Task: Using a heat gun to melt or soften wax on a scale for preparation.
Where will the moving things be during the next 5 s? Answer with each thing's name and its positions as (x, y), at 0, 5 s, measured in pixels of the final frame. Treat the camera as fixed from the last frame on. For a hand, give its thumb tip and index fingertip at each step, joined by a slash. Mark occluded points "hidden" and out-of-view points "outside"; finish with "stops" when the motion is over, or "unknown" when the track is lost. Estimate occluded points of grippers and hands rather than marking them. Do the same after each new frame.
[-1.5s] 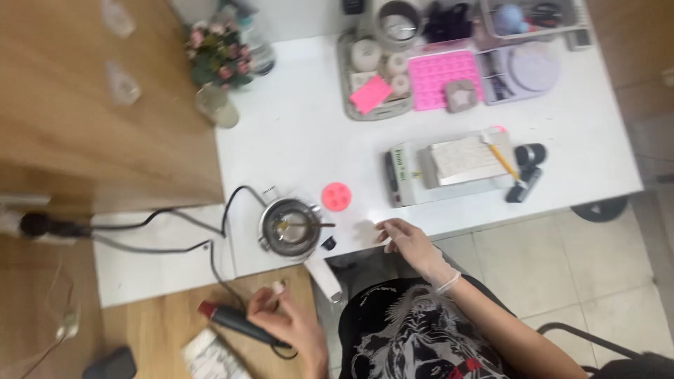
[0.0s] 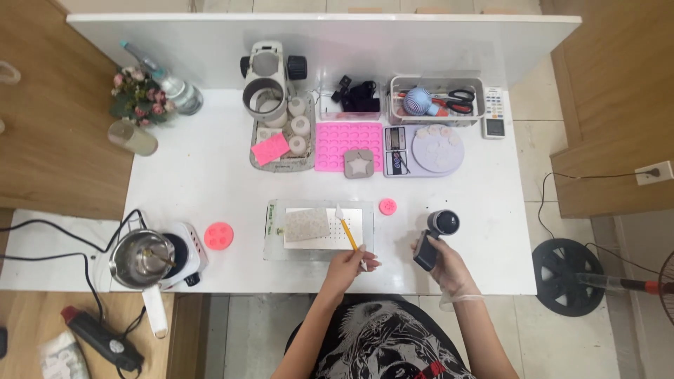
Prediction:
dark handheld fan: (435, 237) (413, 203)
yellow sculpting tool: (349, 234) (413, 232)
right hand: (431, 239)/(421, 236) (414, 210)/(402, 196)

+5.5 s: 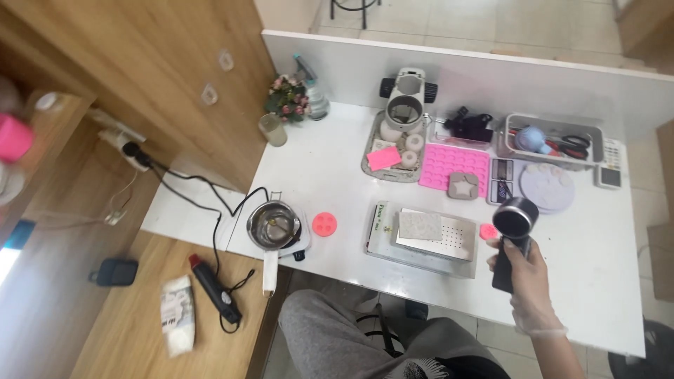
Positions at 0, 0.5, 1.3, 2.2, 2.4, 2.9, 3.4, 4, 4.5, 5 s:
dark handheld fan: (511, 238) (501, 215) (476, 240) (461, 232) (458, 232) (459, 232) (461, 232) (458, 233) (453, 230) (452, 215)
right hand: (506, 242)/(503, 236) (495, 220)/(502, 205) (472, 238)/(473, 233) (455, 234)/(458, 224) (451, 233)/(454, 224) (453, 234)/(457, 230) (456, 233)/(460, 231) (454, 232)/(456, 229) (449, 230)/(452, 228) (448, 207)/(449, 205)

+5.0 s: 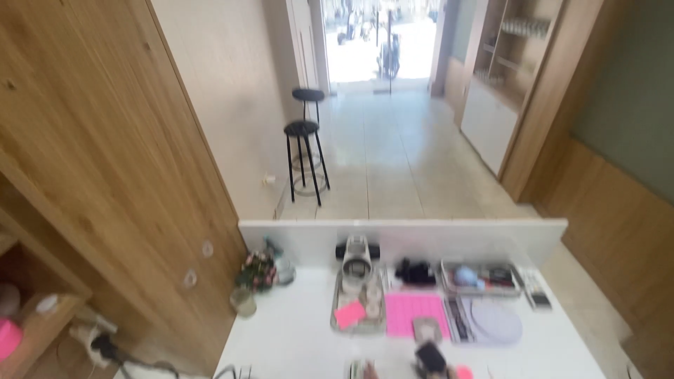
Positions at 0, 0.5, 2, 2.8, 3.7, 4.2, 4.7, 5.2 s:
dark handheld fan: (431, 362) outside outside (578, 370) (438, 373) stops
left hand: (411, 365)/(361, 339) outside/(357, 371) outside/(367, 357) outside/(372, 359) outside/(370, 359) outside/(370, 357) outside/(384, 351) outside/(392, 358)
right hand: (424, 354)/(425, 351) outside/(423, 378) outside/(422, 378) (574, 364)/(571, 365) (435, 374)/(434, 372) stops

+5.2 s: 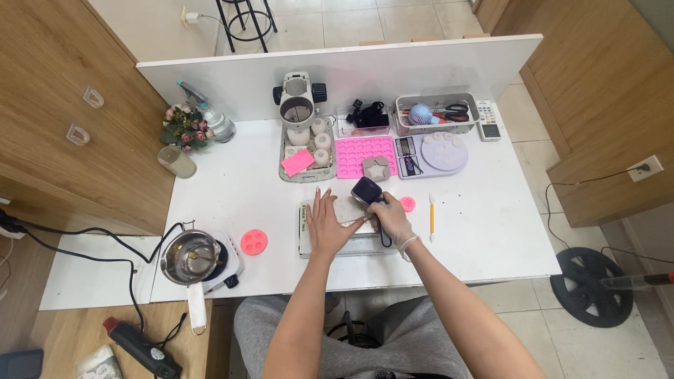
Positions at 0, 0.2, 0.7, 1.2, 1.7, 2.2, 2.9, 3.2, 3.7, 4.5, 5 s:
speckled grey sheet: (350, 210) (349, 210) (348, 211) (352, 223) stops
left hand: (365, 221)/(334, 197) (364, 220)/(330, 195) (350, 225)/(333, 202) (324, 191)/(316, 195) (323, 187)/(329, 202) (318, 187)/(326, 201) (319, 186)/(327, 199) (320, 189)/(329, 194) (322, 192)/(333, 193) (343, 196)/(343, 186) (345, 195)/(347, 188)

